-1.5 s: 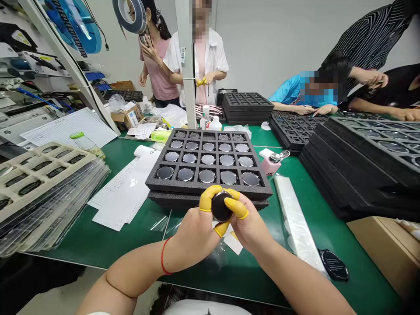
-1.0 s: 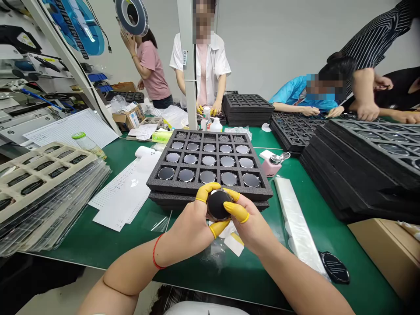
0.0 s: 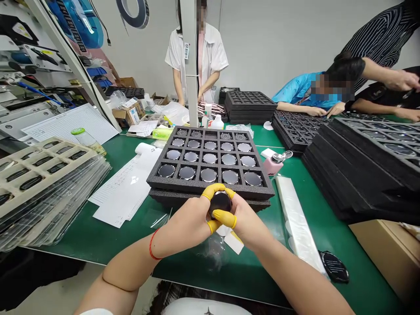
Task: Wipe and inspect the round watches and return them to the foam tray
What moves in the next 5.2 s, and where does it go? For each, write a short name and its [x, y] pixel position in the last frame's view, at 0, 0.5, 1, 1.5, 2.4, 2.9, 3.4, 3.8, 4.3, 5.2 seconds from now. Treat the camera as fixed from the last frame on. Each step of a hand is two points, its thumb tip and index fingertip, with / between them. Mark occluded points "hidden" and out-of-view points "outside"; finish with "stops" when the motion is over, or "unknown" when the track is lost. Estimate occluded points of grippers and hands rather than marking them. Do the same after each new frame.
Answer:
round black watch: [220, 205] [222, 205] [216, 200] [220, 200] [223, 166] [209, 133] stops
round black watch: [226, 136] [226, 136] [226, 136] [226, 136] [226, 136] [226, 136] [226, 136] [226, 136] [209, 192] [221, 244]
clear plastic film sheet: [214, 249] [214, 248] [210, 250] [213, 253] [208, 225] [172, 210] [176, 206] [194, 207] [210, 227] hidden
left hand: [219, 220]/[225, 194] [227, 222]/[230, 193] [225, 218]/[223, 185] [221, 214]/[222, 204] [213, 213]/[213, 207] [169, 201]/[178, 174] [172, 195]/[180, 172] [190, 186]/[197, 168] [223, 219]/[222, 178] [235, 267]/[231, 250]
right hand: [210, 217]/[211, 197] [222, 191]/[213, 192] [218, 210]/[209, 196] [223, 195]/[214, 195] [221, 154]/[218, 154] [208, 129]/[211, 126] [215, 132]/[217, 128] [224, 130]/[228, 126] [219, 201]/[209, 203] [232, 250]/[220, 242]

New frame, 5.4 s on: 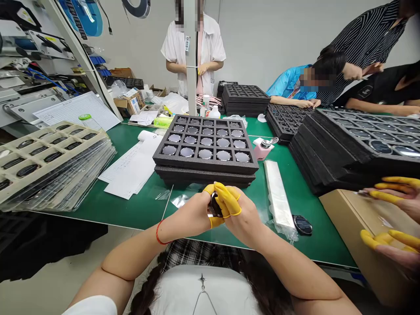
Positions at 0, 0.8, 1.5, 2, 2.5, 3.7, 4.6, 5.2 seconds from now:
round black watch: [215, 205] [215, 241] outside [202, 278] [168, 243] [205, 205] [211, 214] [212, 215]
small white wiping cloth: [216, 198] [216, 198] [216, 198] [216, 198] [218, 201] [271, 141] [212, 204] [223, 215]
clear plastic film sheet: hidden hidden hidden hidden [186, 253] [211, 223] [216, 240] [216, 242]
left hand: [225, 219]/[220, 210] [226, 256]/[228, 237] unknown
right hand: [222, 201]/[214, 187] [223, 238]/[215, 234] outside [213, 303]/[203, 306] [226, 204]/[215, 204] [268, 146]/[265, 142] [216, 210]/[206, 208] [231, 213]/[223, 218]

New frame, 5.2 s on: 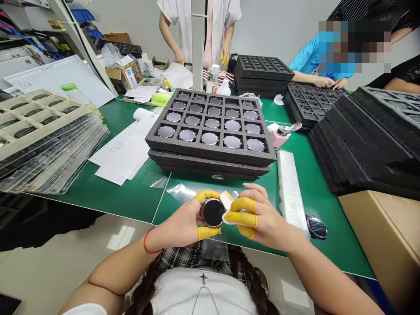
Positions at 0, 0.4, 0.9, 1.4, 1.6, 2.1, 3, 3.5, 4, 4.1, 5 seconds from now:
round black watch: [213, 213] [213, 214] [208, 204] [193, 190] [182, 182] [189, 193] [194, 194] [207, 213] stops
small white wiping cloth: [226, 215] [220, 202] [221, 217] [235, 185] stops
clear plastic film sheet: [215, 249] [215, 251] [213, 240] [210, 223] [201, 227] [205, 220] [206, 218] [208, 241] [209, 242] stops
left hand: [222, 232]/[221, 203] [222, 233]/[221, 203] [217, 222]/[212, 193] [208, 202]/[194, 177] [195, 187]/[182, 172] [204, 205]/[189, 179] [208, 205]/[200, 185] [218, 228]/[216, 202] stops
right hand: [237, 214]/[227, 220] [231, 206]/[218, 208] [227, 220]/[214, 221] [222, 227]/[211, 224] [227, 299]/[209, 298] [221, 210]/[218, 192] [220, 218]/[214, 223] [217, 206]/[219, 211] [215, 205]/[216, 210] [215, 206]/[216, 211] [213, 210]/[219, 214]

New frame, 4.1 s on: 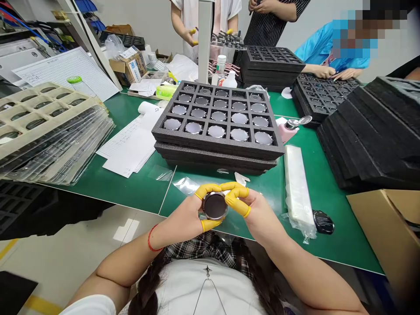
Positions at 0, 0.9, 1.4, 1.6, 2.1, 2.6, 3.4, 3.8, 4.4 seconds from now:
round black watch: [215, 206] [214, 206] [215, 207] [215, 206] [216, 205] [218, 203] [194, 175] [197, 177] [203, 178]
clear plastic film sheet: [217, 232] [219, 232] [220, 233] [220, 233] [219, 234] [218, 236] [201, 203] [203, 204] [209, 206]
left hand: [224, 219]/[223, 194] [223, 220]/[222, 194] [223, 220]/[224, 196] [224, 220]/[223, 196] [222, 219]/[224, 196] [226, 221]/[227, 192] [195, 174]/[197, 161] [198, 176]/[198, 166] [203, 178]/[203, 167]
right hand: [223, 196]/[224, 201] [221, 201]/[226, 205] [223, 199]/[226, 206] [225, 197]/[228, 203] [209, 213]/[209, 203] [221, 193]/[222, 209] [195, 178]/[195, 177] [199, 182]/[197, 184] [207, 183]/[204, 186]

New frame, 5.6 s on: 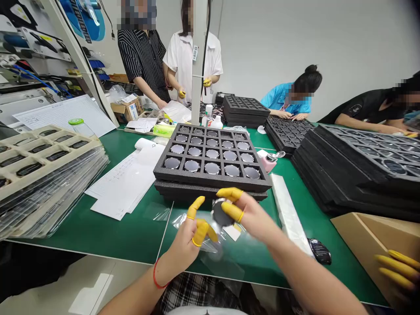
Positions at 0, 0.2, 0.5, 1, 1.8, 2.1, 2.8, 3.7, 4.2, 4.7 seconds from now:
round black watch: [223, 213] [230, 137] [229, 132] [226, 135] stops
round black watch: [240, 136] hidden hidden hidden [208, 186] [205, 234] [213, 253] [212, 241] [212, 242] [215, 240]
small white wiping cloth: [238, 212] [238, 212] [238, 212] [238, 212] [238, 212] [238, 212] [232, 223] [210, 248] [209, 240] [226, 243]
clear plastic film sheet: [213, 248] [207, 245] [198, 236] [205, 236] [203, 242] [207, 269] [222, 290] hidden hidden [221, 281]
left hand: [207, 222]/[217, 227] [200, 217]/[211, 218] [197, 209]/[203, 204] [200, 213]/[206, 209] [198, 225]/[207, 208] [218, 252]/[213, 220] [221, 279]/[224, 243] [219, 261]/[217, 229] [226, 261]/[224, 232] [225, 261]/[222, 229]
right hand: [221, 200]/[217, 191] [232, 135]/[230, 132] [227, 126]/[230, 124] [228, 133]/[230, 129] [216, 182]/[211, 177] [220, 238]/[203, 238] [233, 233]/[222, 219] [221, 252]/[209, 247] [220, 247]/[205, 244] [236, 245]/[225, 250]

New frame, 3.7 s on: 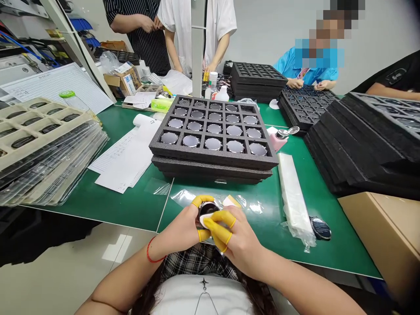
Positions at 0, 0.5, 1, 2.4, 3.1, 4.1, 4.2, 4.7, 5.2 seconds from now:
round black watch: [208, 214] [208, 216] [212, 213] [202, 209] [206, 208] [204, 208] [203, 208] [197, 201] [206, 210]
small white wiping cloth: [206, 220] [205, 214] [222, 217] [236, 185] stops
clear plastic film sheet: hidden hidden [215, 249] [219, 234] [212, 230] [216, 228] [214, 229] [212, 216] [213, 235]
left hand: [215, 232]/[214, 203] [221, 233]/[221, 206] [220, 232]/[219, 204] [210, 216]/[198, 192] [213, 219]/[215, 208] [213, 218]/[213, 210] [212, 218]/[211, 210] [207, 212]/[200, 190] [217, 223]/[214, 199]
right hand: [216, 225]/[203, 220] [215, 220]/[200, 217] [233, 219]/[220, 223] [217, 208]/[214, 193] [221, 218]/[216, 213] [221, 216]/[218, 218] [221, 216]/[217, 219] [228, 213]/[230, 218] [218, 203]/[218, 207]

